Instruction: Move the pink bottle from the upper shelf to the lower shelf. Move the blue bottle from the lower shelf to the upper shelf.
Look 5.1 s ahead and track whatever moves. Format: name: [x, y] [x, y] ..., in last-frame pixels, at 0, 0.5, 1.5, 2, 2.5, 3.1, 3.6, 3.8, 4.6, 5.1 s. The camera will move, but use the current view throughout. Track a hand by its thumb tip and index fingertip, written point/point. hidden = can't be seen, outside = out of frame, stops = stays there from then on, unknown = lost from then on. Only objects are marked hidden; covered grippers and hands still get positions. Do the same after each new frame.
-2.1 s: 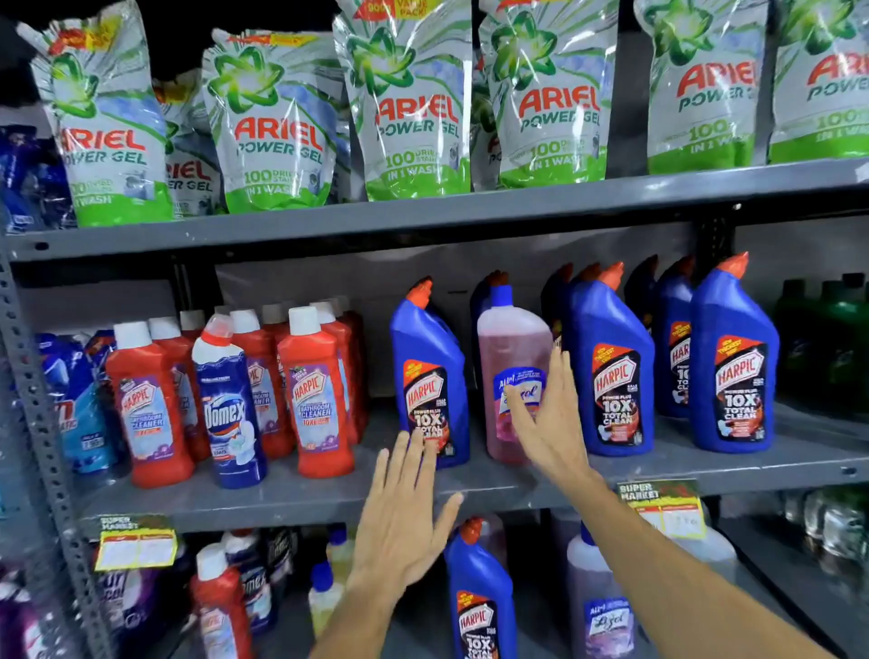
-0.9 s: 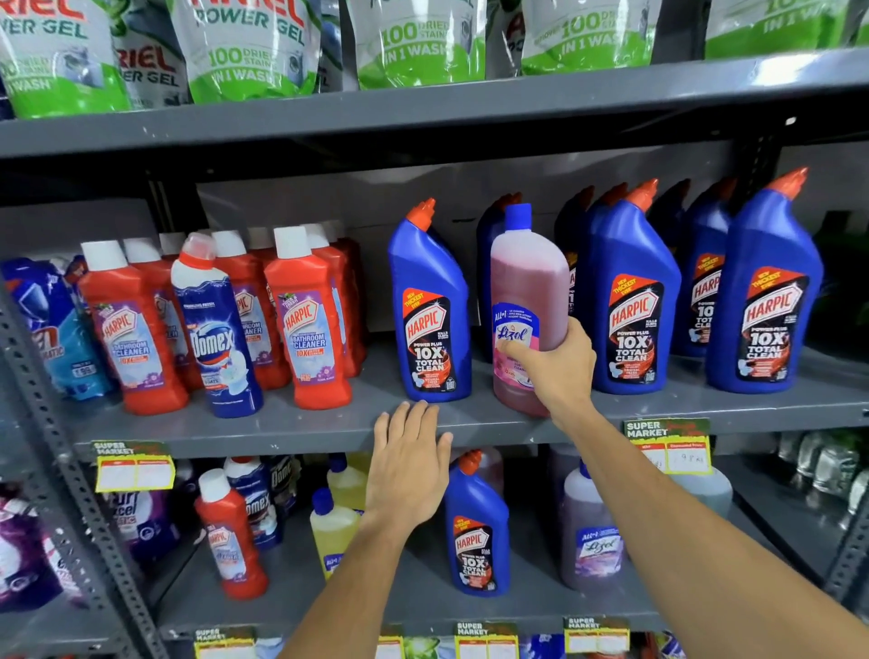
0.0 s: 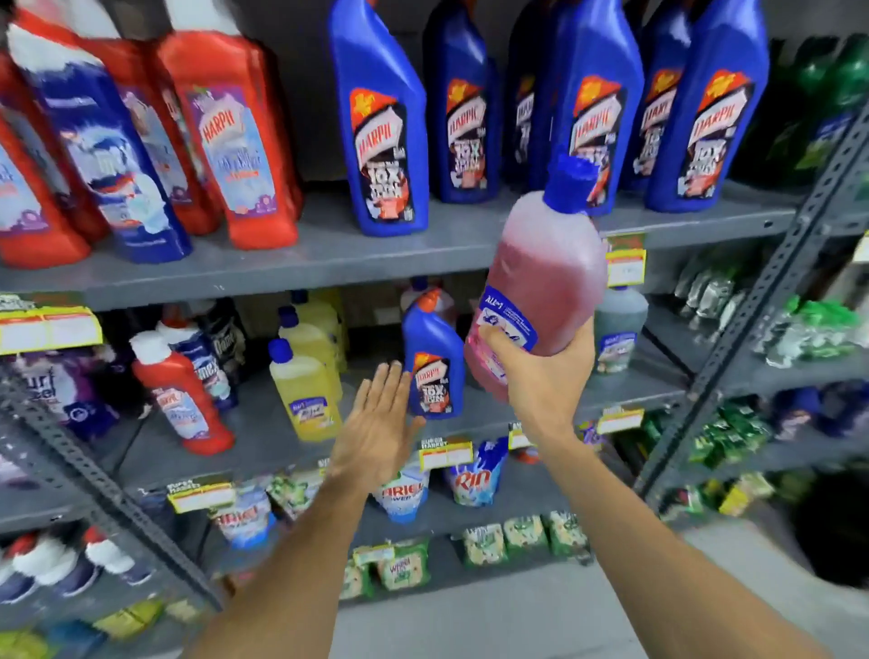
pink Lizol bottle with blue cap: [540, 283] [503, 359] [488, 345] stops
blue Harpic bottle with orange cap: [433, 359] [433, 359] [433, 359] [433, 359] [428, 361] [435, 359] [434, 198] [458, 120] [483, 127] [483, 132]
left hand: [419, 415]/[401, 372] [408, 431]/[390, 402] [402, 437]/[385, 412] [402, 437]/[384, 413] [402, 437]/[385, 412] [382, 407]/[357, 370] [372, 279]/[340, 234] [385, 258]/[351, 230] [383, 248]/[356, 229] [384, 248]/[356, 231]
right hand: [487, 329]/[542, 299] [481, 388]/[514, 370] [469, 391]/[498, 374] [422, 367]/[451, 335] [414, 375]/[437, 336] [428, 385]/[442, 335] [431, 231]/[432, 152] [448, 135]/[464, 53] [465, 228]/[519, 156] [477, 221]/[517, 161]

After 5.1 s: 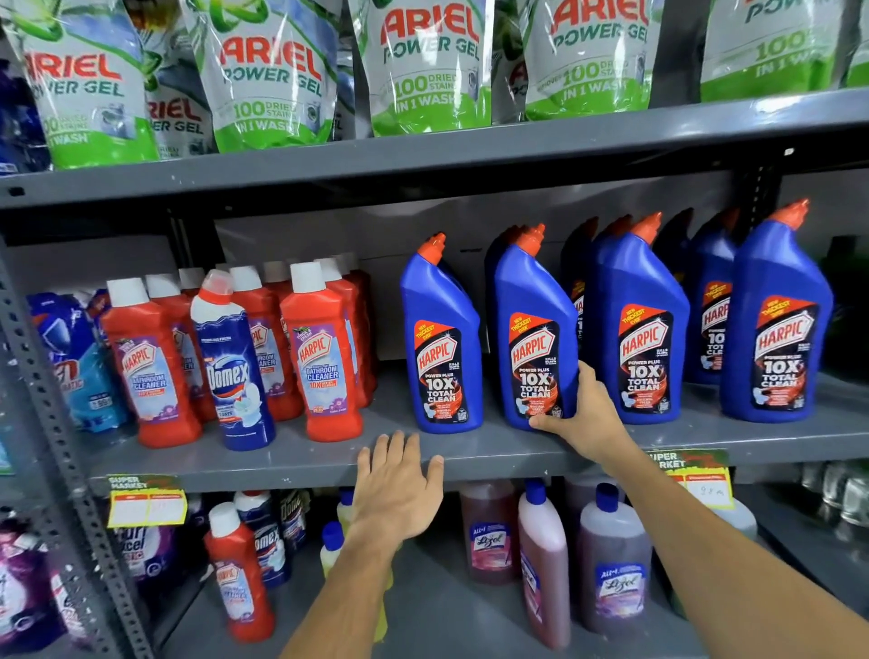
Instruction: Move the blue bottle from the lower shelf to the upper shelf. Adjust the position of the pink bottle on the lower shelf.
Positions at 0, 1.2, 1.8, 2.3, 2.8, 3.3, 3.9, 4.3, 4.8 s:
pink Lizol bottle with blue cap: [543, 564] [543, 564] [543, 564] [540, 548] [537, 542] [505, 554] [503, 549] [500, 546] [496, 543]
left hand: [434, 453]/[412, 429] [433, 455]/[411, 430] [454, 519]/[423, 470] [448, 643]/[427, 601] outside/[425, 618] outside/[424, 615] outside/[425, 615] outside/[423, 616] [424, 626]/[392, 577]
right hand: [528, 427]/[568, 367] [532, 422]/[563, 377] [543, 445]/[576, 411] [513, 587]/[565, 543] [515, 618]/[547, 592] [497, 648]/[514, 595] [507, 637]/[521, 597] [509, 633]/[518, 592] [460, 616]/[476, 585]

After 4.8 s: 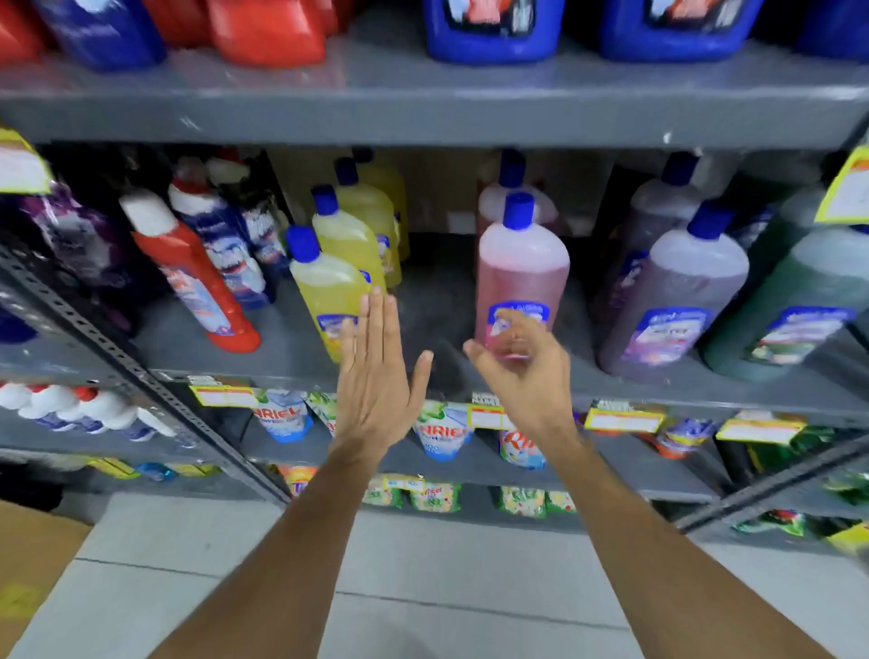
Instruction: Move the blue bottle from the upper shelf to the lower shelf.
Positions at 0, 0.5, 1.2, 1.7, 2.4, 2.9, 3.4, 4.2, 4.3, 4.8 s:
dark blue Domex bottle with white top: [98, 30] [98, 30] outside outside outside [224, 252] [273, 295] [232, 267] [218, 272] [218, 272]
left hand: [424, 352]/[385, 300] outside outside outside outside [139, 333]/[112, 292] [206, 362]/[192, 332] [208, 366]/[194, 335] stops
right hand: [470, 345]/[493, 316] outside outside outside outside [147, 313]/[184, 252] [246, 332]/[283, 297] [233, 321]/[289, 301] [217, 333]/[266, 309] [166, 286]/[212, 242]

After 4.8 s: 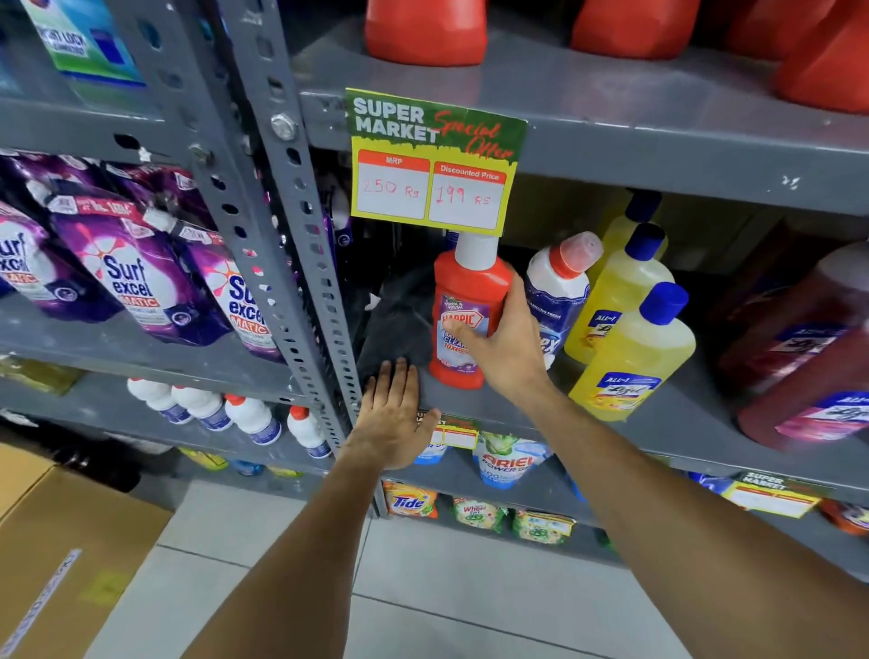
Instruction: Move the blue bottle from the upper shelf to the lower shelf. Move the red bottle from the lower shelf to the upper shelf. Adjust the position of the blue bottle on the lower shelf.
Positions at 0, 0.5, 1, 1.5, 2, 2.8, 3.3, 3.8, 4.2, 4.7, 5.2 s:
dark blue Domex bottle with white top: [557, 299] [557, 299] [557, 299] [557, 299] [557, 299] [557, 299] [557, 299] [557, 299] [557, 299] [543, 311] [503, 307]
red Harpic bottle with white cap: [466, 315] [485, 343] [599, 158] outside outside outside outside outside [654, 47] stops
left hand: [434, 409]/[407, 363] [433, 410]/[405, 361] [368, 294]/[291, 216] [501, 131]/[439, 49] [487, 119]/[429, 53] [494, 117]/[438, 59] [483, 124]/[438, 62] [487, 121]/[435, 55] [473, 345]/[412, 263] [441, 416]/[413, 369] [430, 414]/[402, 375]
right hand: [446, 322]/[489, 273] [464, 366]/[496, 314] [551, 227]/[661, 11] unknown

